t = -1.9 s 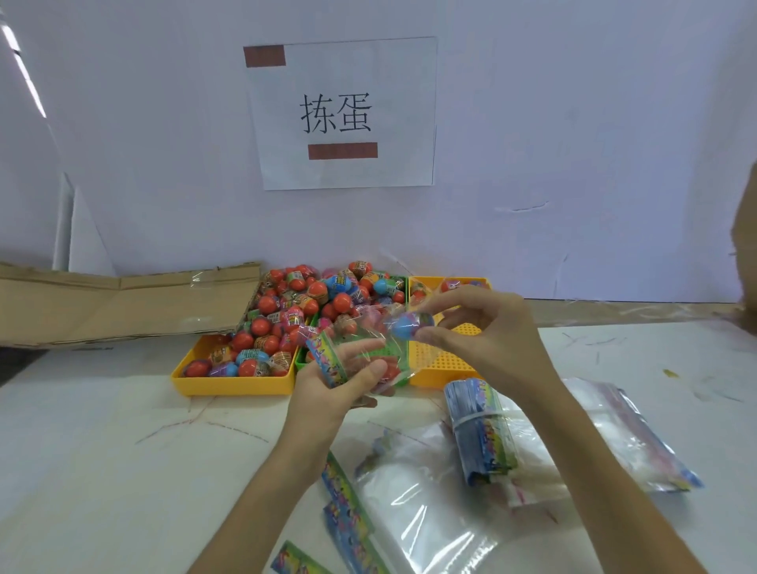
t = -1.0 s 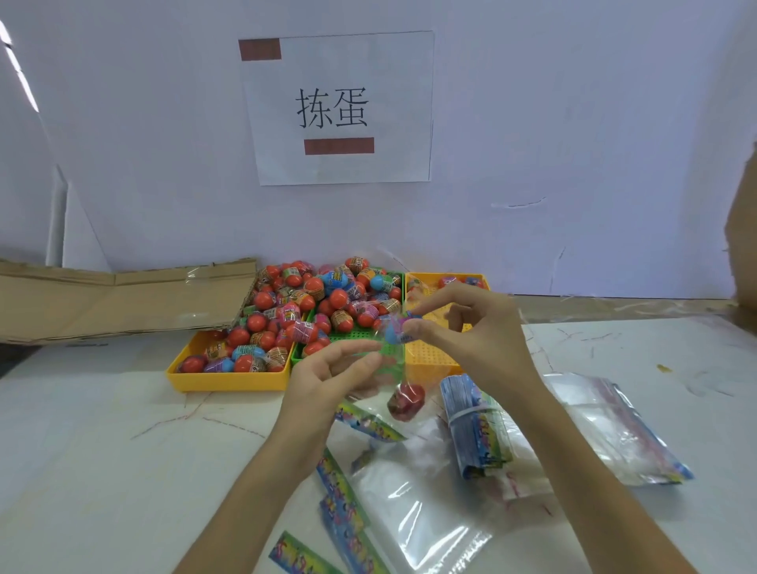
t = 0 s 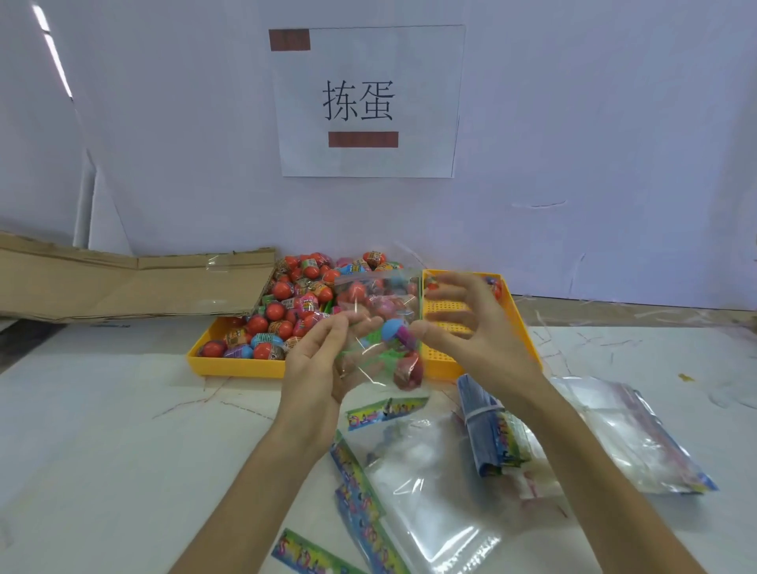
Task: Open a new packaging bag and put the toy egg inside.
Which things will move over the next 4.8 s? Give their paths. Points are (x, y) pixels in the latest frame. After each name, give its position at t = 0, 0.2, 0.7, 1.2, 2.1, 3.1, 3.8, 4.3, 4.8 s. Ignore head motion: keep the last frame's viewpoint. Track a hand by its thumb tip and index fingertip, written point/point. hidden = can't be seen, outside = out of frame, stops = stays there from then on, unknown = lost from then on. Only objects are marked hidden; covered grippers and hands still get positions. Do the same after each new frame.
clear packaging bag with colorful header: (381, 343) (388, 344) (394, 349) (379, 351) (385, 338) (394, 332) (386, 329) (392, 334) (382, 333)
blue toy egg with purple label: (400, 334) (393, 336) (386, 346) (366, 368) (361, 355) (389, 362) (383, 359) (375, 360) (371, 363)
dark red toy egg: (408, 372) (415, 364) (420, 371) (397, 377) (396, 375) (414, 355) (411, 349) (404, 357) (398, 349)
left hand: (344, 321)/(365, 315) (352, 324)/(370, 317) (396, 346)/(388, 315) (381, 337)/(370, 313) (368, 344)/(368, 345) (380, 332)/(391, 324) (375, 332)/(387, 320) (393, 344)/(396, 326) (386, 341)/(379, 315)
right hand: (405, 326)/(424, 283) (408, 326)/(409, 331) (398, 330)/(407, 332) (378, 348)/(388, 349) (381, 350)/(385, 347) (412, 317)/(421, 322) (407, 312)/(398, 334) (401, 329)/(398, 323) (406, 321)/(402, 315)

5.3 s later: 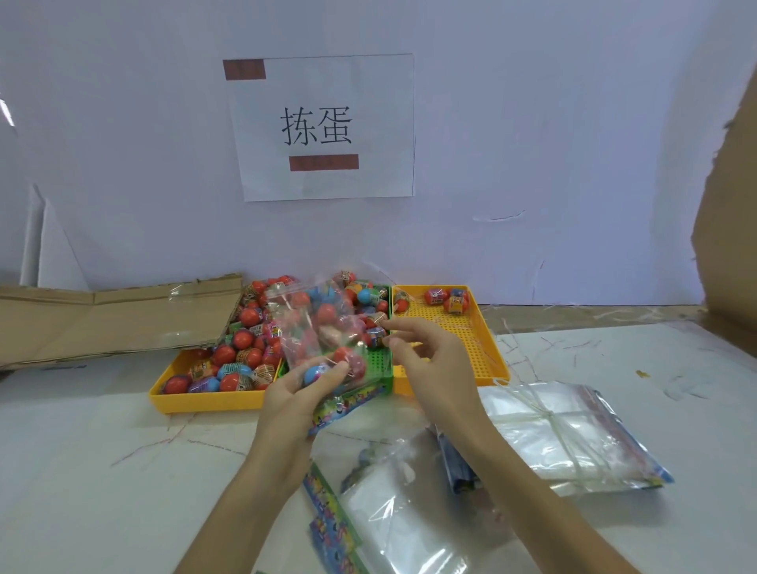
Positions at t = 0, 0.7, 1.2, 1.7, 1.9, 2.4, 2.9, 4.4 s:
clear packaging bag with colorful header: (324, 349) (306, 341) (337, 348) (360, 358) (368, 361) (363, 361) (296, 340) (370, 368)
blue toy egg with purple label: (318, 375) (306, 371) (328, 377) (350, 389) (352, 392) (348, 391) (290, 368) (359, 395)
dark red toy egg: (349, 363) (335, 354) (358, 368) (380, 382) (381, 387) (375, 388) (322, 353) (391, 400)
red toy egg with blue label: (375, 337) (367, 318) (395, 316) (407, 295) (400, 305) (371, 363) (289, 344) (381, 372)
red toy egg with pink label: hidden hidden (351, 326) (351, 326) (351, 326) (351, 326) (351, 326) (399, 315)
left hand: (352, 369)/(354, 358) (339, 360)/(331, 341) (359, 371)/(356, 355) (387, 396)/(379, 368) (385, 403)/(380, 371) (381, 400)/(375, 372) (320, 353)/(317, 349) (391, 401)/(388, 383)
right hand: (393, 337)/(381, 322) (376, 332)/(366, 325) (401, 307)/(391, 299) (420, 295)/(418, 278) (411, 304)/(407, 287) (398, 318)/(390, 304) (410, 332)/(399, 326) (407, 319)/(411, 304)

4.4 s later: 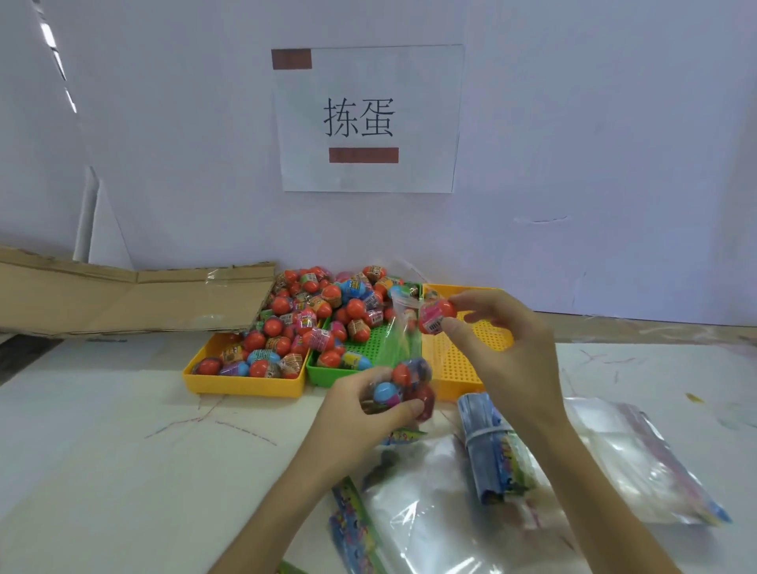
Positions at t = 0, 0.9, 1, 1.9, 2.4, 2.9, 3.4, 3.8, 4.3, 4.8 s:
clear packaging bag with colorful header: (400, 367) (397, 386) (396, 386) (400, 372) (394, 374) (394, 368) (396, 388) (382, 385) (379, 392) (388, 430)
blue toy egg with purple label: (387, 394) (379, 404) (379, 403) (384, 401) (379, 403) (376, 394) (387, 421) (368, 419) (366, 425) (375, 453)
dark red toy egg: (420, 402) (419, 418) (419, 417) (418, 405) (418, 399) (413, 392) (422, 408) (404, 412) (403, 419) (409, 449)
red toy egg with blue label: (410, 373) hidden hidden (422, 367) (407, 368) (402, 364) (406, 380) (391, 386) (389, 390) (394, 418)
red toy egg with pink label: (436, 316) (388, 378) (387, 377) (388, 360) (376, 363) (377, 360) (380, 382) (364, 383) (360, 388) (372, 414)
left hand: (419, 404)/(417, 385) (416, 408)/(415, 388) (414, 399)/(416, 385) (392, 362)/(398, 355) (389, 360)/(379, 353) (366, 346)/(376, 334) (377, 355)/(363, 373) (359, 362)/(333, 365) (350, 347)/(352, 334) (377, 364)/(385, 357)
right hand: (443, 320)/(449, 305) (401, 379)/(408, 364) (401, 375)/(402, 362) (391, 373)/(407, 366) (405, 346)/(405, 347) (421, 337)/(406, 341) (419, 343)/(409, 349) (409, 352)/(406, 358) (413, 347)/(408, 360) (385, 363)/(383, 352)

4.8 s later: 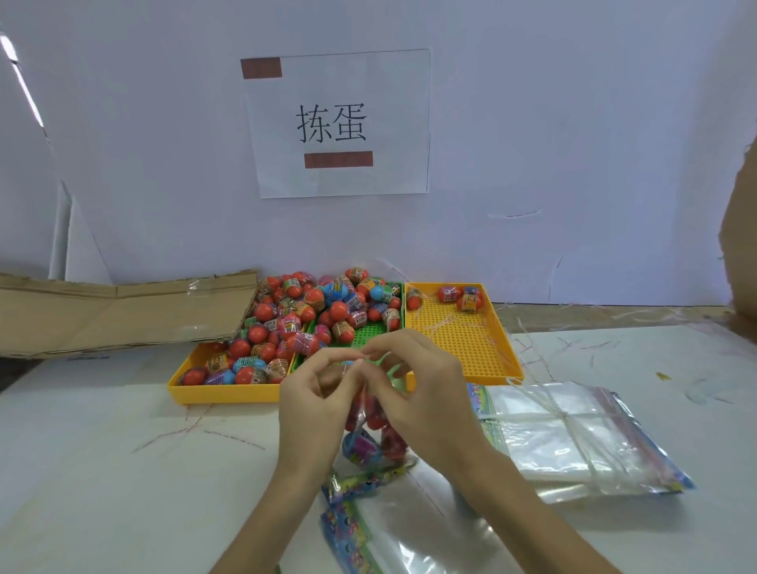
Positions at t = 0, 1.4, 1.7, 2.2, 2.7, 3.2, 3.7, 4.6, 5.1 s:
clear packaging bag with colorful header: (373, 426) (382, 450) (383, 452) (376, 448) (378, 453) (388, 458) (377, 449) (384, 457) (376, 443)
blue toy egg with purple label: (361, 449) (371, 463) (373, 465) (367, 457) (369, 464) (379, 470) (367, 460) (377, 470) (363, 457)
dark red toy egg: (394, 443) (403, 453) (406, 455) (397, 449) (401, 457) (410, 457) (396, 448) (407, 454) (396, 448)
red toy egg with blue label: (377, 414) (388, 421) (391, 422) (385, 416) (391, 421) (397, 425) (382, 418) (390, 423) (386, 418)
red toy egg with pink label: (355, 411) (375, 424) (378, 426) (372, 420) (377, 432) (385, 428) (372, 420) (378, 430) (369, 417)
left hand: (359, 363)/(367, 356) (372, 375)/(384, 365) (374, 374)/(384, 368) (368, 370)/(378, 356) (371, 378)/(379, 365) (380, 381)/(388, 366) (367, 372)/(374, 358) (376, 378)/(382, 373) (367, 367)/(374, 354)
right hand: (366, 361)/(364, 351) (377, 359)/(371, 359) (387, 351)/(384, 356) (376, 360)/(372, 352) (378, 372)/(376, 377) (399, 356)/(405, 365) (374, 363)/(368, 355) (394, 354)/(395, 359) (374, 362)/(368, 353)

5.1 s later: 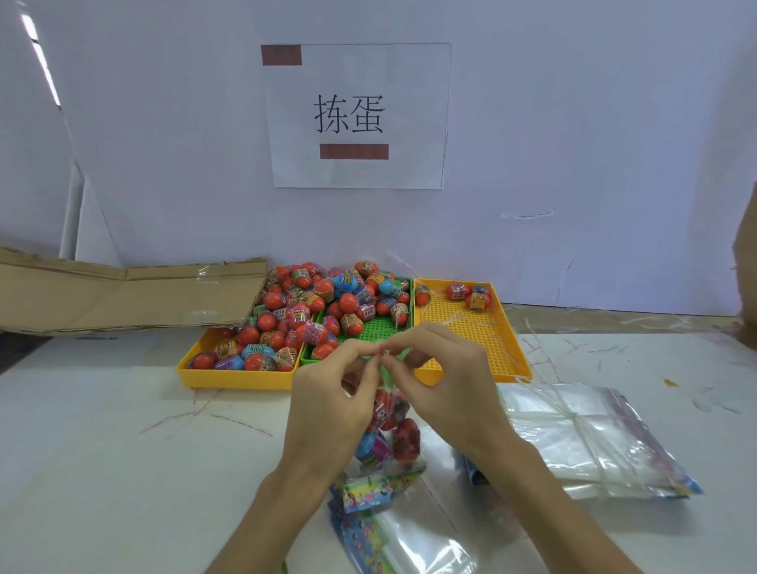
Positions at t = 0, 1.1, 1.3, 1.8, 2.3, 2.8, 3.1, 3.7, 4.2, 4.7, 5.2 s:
clear packaging bag with colorful header: (386, 434) (382, 409) (360, 388) (341, 384) (347, 388) (353, 388) (358, 381) (378, 365) (390, 361) stops
blue toy egg with purple label: (373, 447) (372, 432) (344, 409) (332, 408) (336, 412) (341, 408) (347, 402) (369, 392) (381, 389) stops
dark red toy egg: (406, 440) (407, 422) (373, 403) (360, 398) (366, 402) (371, 400) (379, 398) (404, 385) (418, 378) stops
red toy egg with blue label: (396, 409) (399, 391) (371, 378) (354, 373) (358, 376) (366, 374) (373, 372) (393, 355) (402, 346) stops
red toy egg with pink label: (380, 408) (376, 395) (346, 381) (327, 380) (333, 384) (340, 382) (344, 381) (365, 362) (370, 353) stops
thin clear adhesive backing strip: hidden (425, 325) (447, 316) (485, 310) (520, 304) hidden hidden hidden hidden hidden hidden
left hand: (378, 359)/(387, 346) (368, 347)/(374, 350) (327, 332)/(338, 337) (301, 330)/(314, 333) (314, 332)/(325, 335) (318, 331)/(330, 331) (321, 328)/(332, 326) (338, 317)/(349, 325) (351, 330)/(357, 334) (343, 328)/(350, 332) (344, 325)/(352, 332)
right hand: (386, 354)/(381, 344) (451, 308)/(450, 316) (491, 299)/(485, 306) (477, 348)/(473, 357) (546, 309)/(546, 308) (472, 283)/(448, 308) (389, 350)/(387, 353) (407, 331)/(399, 326) (420, 326)/(414, 309) (418, 320)/(409, 311) (416, 320)/(407, 312)

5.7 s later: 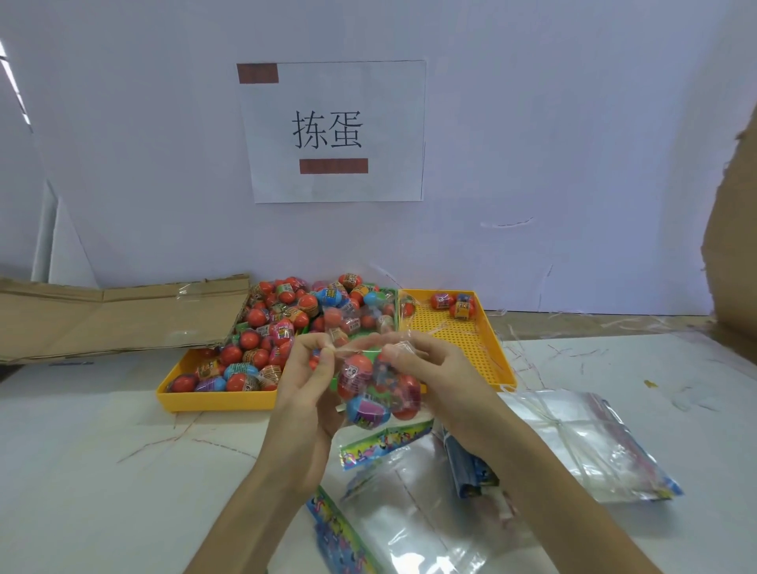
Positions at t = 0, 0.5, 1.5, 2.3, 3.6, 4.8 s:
clear packaging bag with colorful header: (375, 386) (384, 389) (377, 387) (374, 397) (396, 401) (363, 357)
blue toy egg with purple label: (368, 412) (377, 411) (364, 404) (364, 417) (379, 412) (349, 361)
dark red toy egg: (406, 396) (412, 397) (402, 399) (400, 401) (421, 400) (385, 352)
red toy egg with pink label: (355, 374) (360, 379) (356, 364) (348, 389) (360, 387) hidden
left hand: (333, 348)/(342, 351) (358, 343)/(372, 335) (358, 368)/(354, 348) (358, 363)/(373, 349) (354, 371)/(346, 394) (333, 362)/(333, 325)
right hand: (376, 348)/(369, 345) (389, 354)/(389, 355) (385, 352)/(368, 326) (387, 349)/(369, 333) (407, 365)/(415, 364) (402, 327)/(368, 318)

